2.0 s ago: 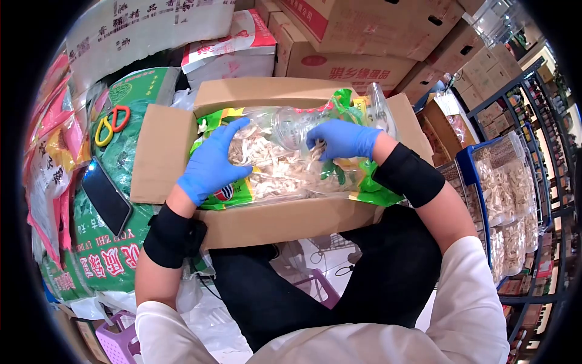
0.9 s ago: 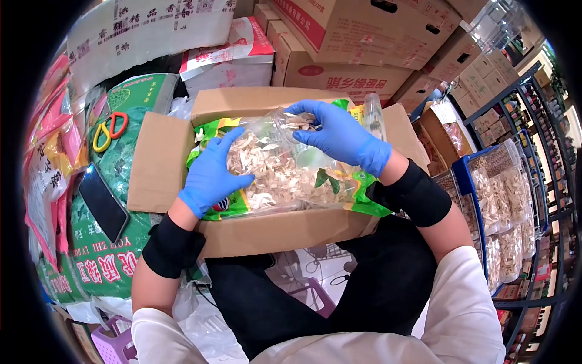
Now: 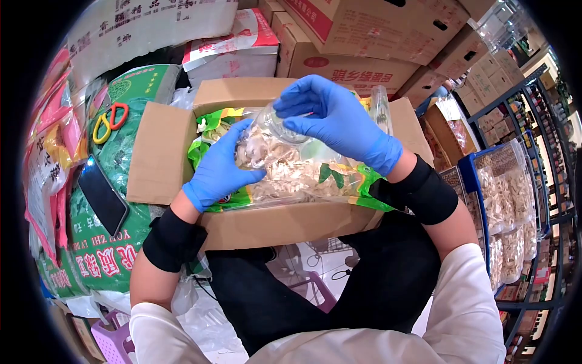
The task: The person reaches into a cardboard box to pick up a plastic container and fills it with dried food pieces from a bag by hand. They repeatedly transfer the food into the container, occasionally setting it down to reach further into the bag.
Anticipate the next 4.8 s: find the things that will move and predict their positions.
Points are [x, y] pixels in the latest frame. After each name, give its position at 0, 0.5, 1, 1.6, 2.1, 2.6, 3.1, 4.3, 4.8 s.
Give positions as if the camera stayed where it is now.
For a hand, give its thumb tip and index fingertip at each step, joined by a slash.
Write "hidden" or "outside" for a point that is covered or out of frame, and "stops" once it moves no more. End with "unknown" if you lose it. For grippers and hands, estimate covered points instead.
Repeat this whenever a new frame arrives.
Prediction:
clear plastic jar: [270, 136] [221, 100] [222, 100] [258, 126] [272, 140] [272, 142] [272, 143] [214, 99] [253, 115]
handful of dried food slices: hidden hidden hidden [315, 171] [336, 119] [306, 123] hidden hidden hidden
left hand: [265, 171]/[250, 117] [252, 136]/[223, 101] [248, 135]/[220, 99] [255, 156]/[234, 109] [250, 169]/[249, 122] [261, 176]/[254, 126] [263, 177]/[254, 127] [232, 118]/[206, 89] [254, 151]/[231, 109]
right hand: [289, 120]/[285, 99] [320, 162]/[311, 157] [307, 186]/[294, 165] [323, 173]/[310, 163] [328, 133]/[328, 126] [298, 133]/[287, 115] [295, 135]/[285, 127] [321, 188]/[311, 173] [320, 160]/[315, 149]

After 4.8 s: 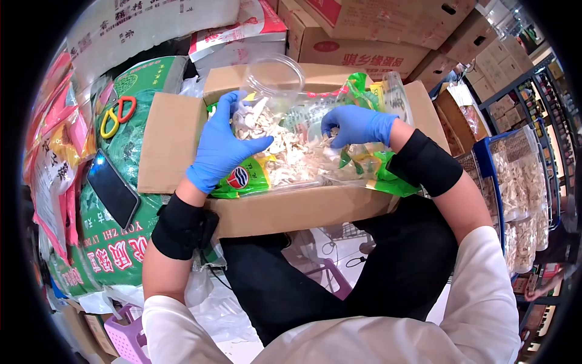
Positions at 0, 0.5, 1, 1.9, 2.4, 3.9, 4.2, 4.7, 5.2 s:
clear plastic jar: [266, 98] [282, 126] [282, 122] [226, 93] [225, 89] [272, 123] [271, 115] [225, 89] [213, 87]
handful of dried food slices: [327, 139] [343, 105] hidden hidden hidden hidden hidden hidden hidden
left hand: [269, 135]/[243, 94] [263, 148]/[258, 101] [275, 151]/[261, 109] [251, 119]/[219, 88] [251, 117]/[222, 89] [270, 152]/[255, 113] [271, 149]/[253, 111] [252, 119]/[235, 87] [241, 114]/[222, 87]
right hand: [335, 144]/[330, 133] [343, 114]/[342, 106] [305, 99]/[300, 88] [306, 140]/[292, 120] [284, 165]/[264, 144] [298, 123]/[293, 117] [299, 93]/[298, 87] [296, 141]/[281, 128] [293, 164]/[279, 146]

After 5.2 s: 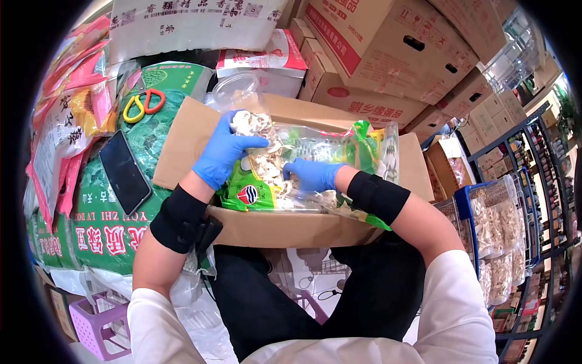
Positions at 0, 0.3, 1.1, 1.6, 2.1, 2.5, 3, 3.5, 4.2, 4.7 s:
clear plastic jar: [245, 108] [259, 117] [293, 152] [296, 149] [296, 147] [275, 122] [264, 112] [277, 128] [297, 152] [298, 154]
handful of dried food slices: hidden [311, 167] [344, 150] [326, 130] hidden hidden hidden hidden hidden hidden
handful of dried food slices: hidden hidden hidden hidden hidden hidden hidden [306, 195] [348, 124] hidden
left hand: [265, 139]/[251, 111] [268, 150]/[255, 115] [268, 169]/[271, 133] [282, 178]/[276, 137] [285, 177]/[276, 141] [284, 155]/[263, 125] [278, 143]/[259, 113] [272, 155]/[258, 121] [282, 178]/[274, 138] [285, 182]/[277, 139]
right hand: [296, 193]/[285, 174] [314, 179]/[306, 161] [339, 162]/[335, 142] [317, 140]/[318, 118] [331, 115]/[323, 111] [322, 152]/[316, 148] [307, 191]/[296, 165] [315, 196]/[303, 191] [341, 137]/[339, 125] [325, 139]/[316, 124]

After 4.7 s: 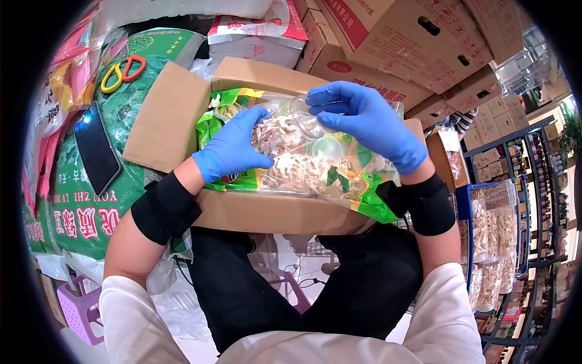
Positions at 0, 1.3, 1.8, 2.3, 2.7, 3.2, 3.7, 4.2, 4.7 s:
clear plastic jar: [287, 128] [266, 98] [279, 113] [297, 132] [287, 130] [288, 129] [290, 130] [291, 133] [266, 95]
handful of dried food slices: hidden [311, 180] [337, 143] [354, 99] hidden hidden hidden hidden hidden
left hand: [271, 160]/[265, 111] [268, 131]/[251, 93] [272, 147]/[261, 101] [273, 161]/[269, 116] [275, 162]/[269, 124] [275, 161]/[268, 121] [274, 162]/[267, 118] [274, 164]/[267, 117] [272, 131]/[252, 93]
right hand: [320, 113]/[311, 95] [322, 185]/[302, 177] [335, 153]/[327, 142] [342, 108]/[342, 97] [306, 112]/[304, 95] [315, 103]/[310, 89] [316, 101]/[308, 78] [311, 111]/[310, 74] [296, 158]/[287, 140]

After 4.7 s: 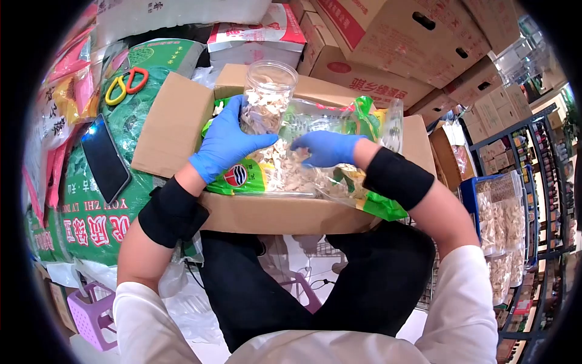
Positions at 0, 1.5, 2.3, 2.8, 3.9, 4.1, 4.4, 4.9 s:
clear plastic jar: [267, 100] [298, 134] [295, 128] hidden [281, 118] [282, 117] [282, 118] [290, 130]
handful of dried food slices: hidden [329, 123] [330, 111] hidden hidden hidden hidden hidden
left hand: [275, 135]/[253, 99] [272, 164]/[269, 120] [275, 161]/[267, 119] unknown
right hand: [301, 160]/[291, 142] [325, 131]/[316, 111] [321, 116]/[317, 97] [315, 121]/[310, 102] [309, 178]/[301, 171] [307, 184]/[297, 175] [304, 177]/[299, 172] [316, 118]/[310, 113]

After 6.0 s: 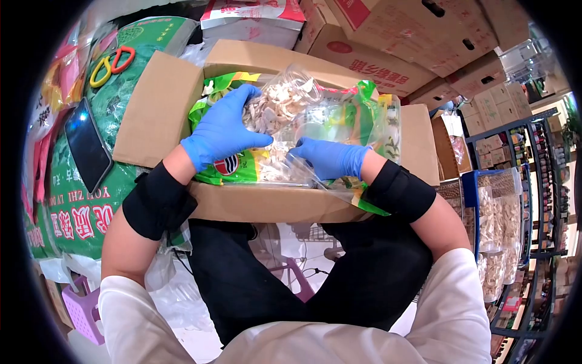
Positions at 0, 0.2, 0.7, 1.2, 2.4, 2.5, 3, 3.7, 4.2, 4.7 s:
clear plastic jar: [280, 103] [281, 106] [286, 109] [290, 110] [287, 110] [283, 113] [280, 105] [277, 109] [269, 97] [265, 92]
handful of dried food slices: hidden [306, 161] [350, 96] hidden hidden hidden hidden hidden hidden hidden
left hand: [266, 136]/[259, 93] [264, 137]/[259, 93] [266, 140]/[260, 94] [270, 143]/[265, 97] [268, 143]/[261, 95] [268, 143]/[263, 97] [268, 136]/[260, 91] [274, 141]/[265, 90] [273, 132]/[260, 84] [273, 128]/[254, 78]
right hand: [313, 170]/[285, 155] [316, 168]/[304, 163] [351, 109]/[353, 98] [327, 98]/[319, 82] [333, 100]/[314, 88] [325, 120]/[300, 109] [329, 114]/[303, 96] [309, 127]/[292, 109] [322, 89]/[310, 78] [291, 172]/[272, 152]

